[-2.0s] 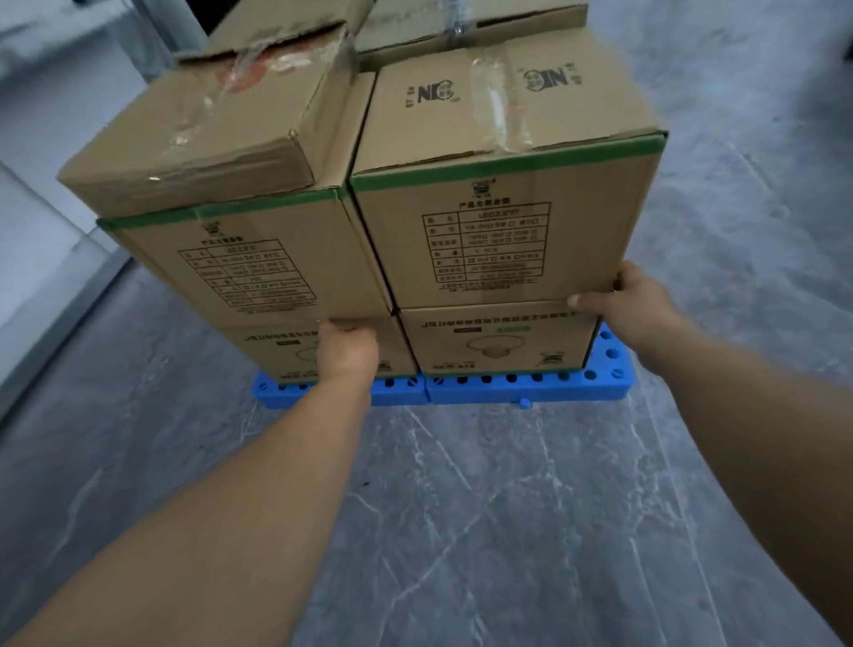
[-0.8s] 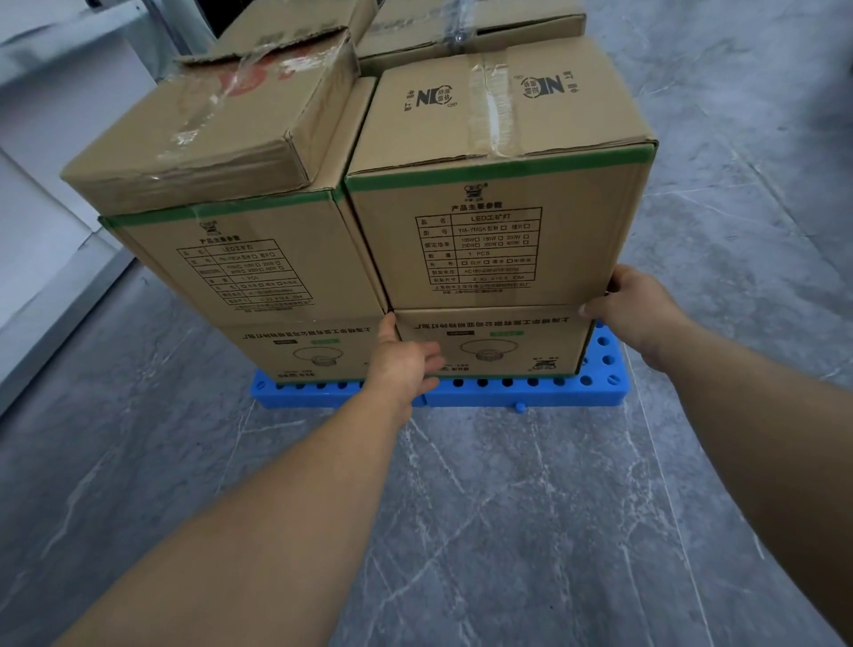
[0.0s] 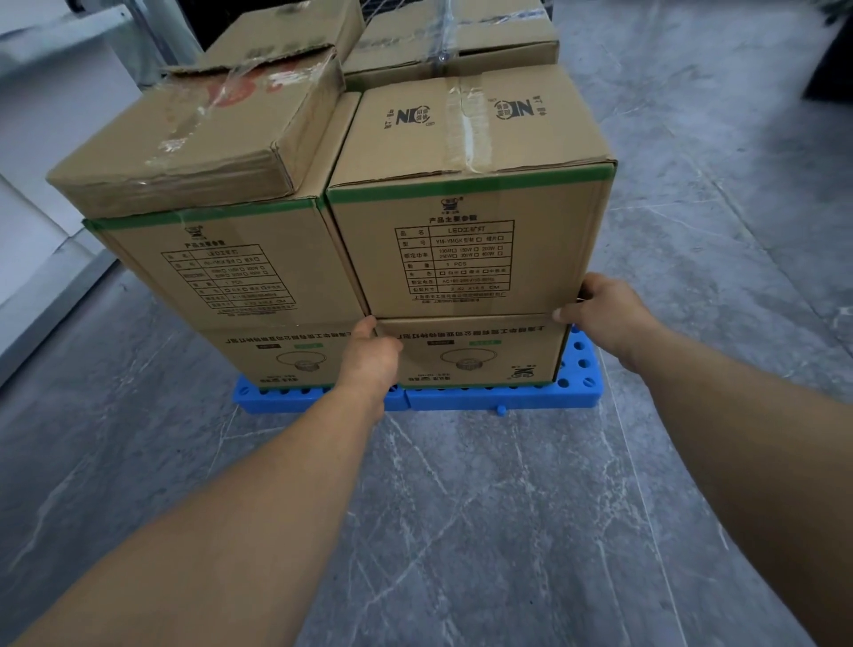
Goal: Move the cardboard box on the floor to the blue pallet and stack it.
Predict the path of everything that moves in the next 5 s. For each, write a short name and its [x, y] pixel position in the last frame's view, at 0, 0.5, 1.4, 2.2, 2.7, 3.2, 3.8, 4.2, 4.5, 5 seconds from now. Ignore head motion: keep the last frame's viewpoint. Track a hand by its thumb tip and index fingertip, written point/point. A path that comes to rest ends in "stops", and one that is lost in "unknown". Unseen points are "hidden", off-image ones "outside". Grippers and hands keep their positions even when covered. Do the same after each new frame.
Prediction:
left hand: [395, 347]/[371, 316] [394, 357]/[374, 331] [399, 336]/[377, 305] [374, 376]/[359, 354] [362, 419]/[351, 409] [427, 444]/[413, 442] unknown
right hand: [553, 310]/[551, 287] [552, 328]/[555, 341] [569, 300]/[565, 298] [550, 365]/[555, 375] [430, 413]/[446, 428] [562, 444]/[580, 474] unknown

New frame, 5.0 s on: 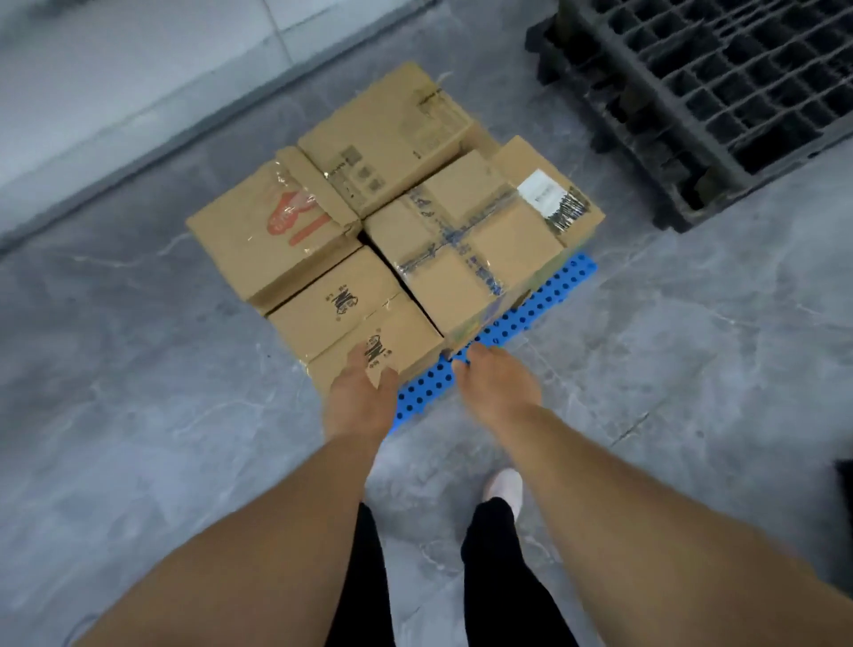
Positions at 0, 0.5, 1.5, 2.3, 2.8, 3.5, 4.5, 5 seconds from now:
left hand: [384, 361]/[357, 338] [374, 454]/[349, 442] [366, 415]/[354, 407] [363, 411]/[354, 401] [370, 410]/[362, 403] [388, 411]/[366, 406] [525, 297]/[517, 301] [527, 286]/[532, 291]
right hand: [463, 355]/[473, 355] [465, 402]/[473, 411] [448, 358]/[436, 344] [450, 359]/[437, 350] [460, 357]/[451, 353] [475, 367]/[469, 361] [576, 280]/[571, 283] [590, 237]/[594, 228]

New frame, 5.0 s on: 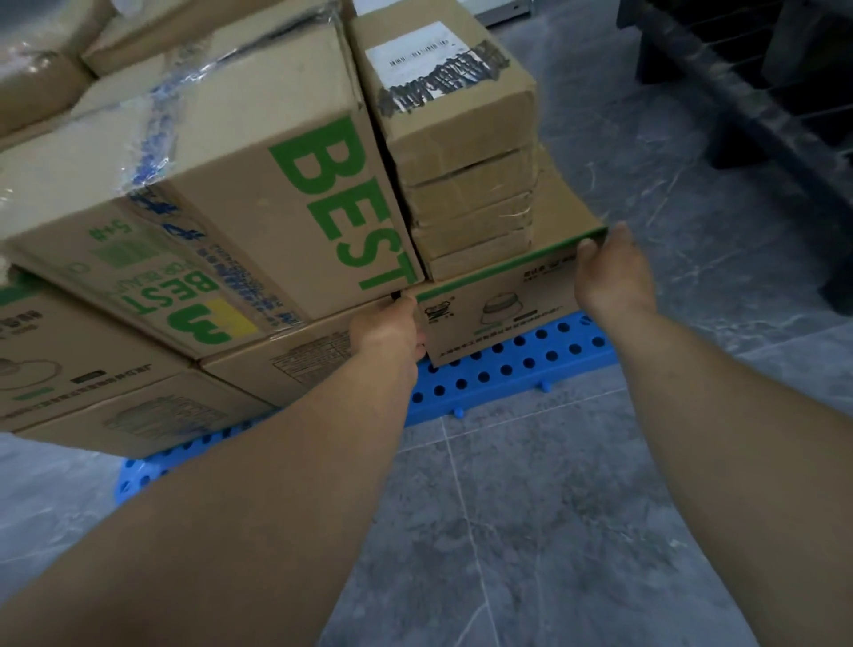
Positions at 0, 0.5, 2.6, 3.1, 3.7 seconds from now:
brown carton with light bulb print and specification table: [147, 420] [147, 420] [147, 420] [151, 413] [162, 406]
green-striped carton with lamp drawing: [507, 287] [494, 284] [481, 294] stops
left hand: [414, 300]/[416, 312] [398, 305]/[404, 308] outside [9, 408]/outside [9, 405]/outside
right hand: [591, 236]/[614, 228] [588, 230]/[593, 235] [302, 349]/[327, 375] [202, 359]/[233, 363] [175, 366]/[206, 377]

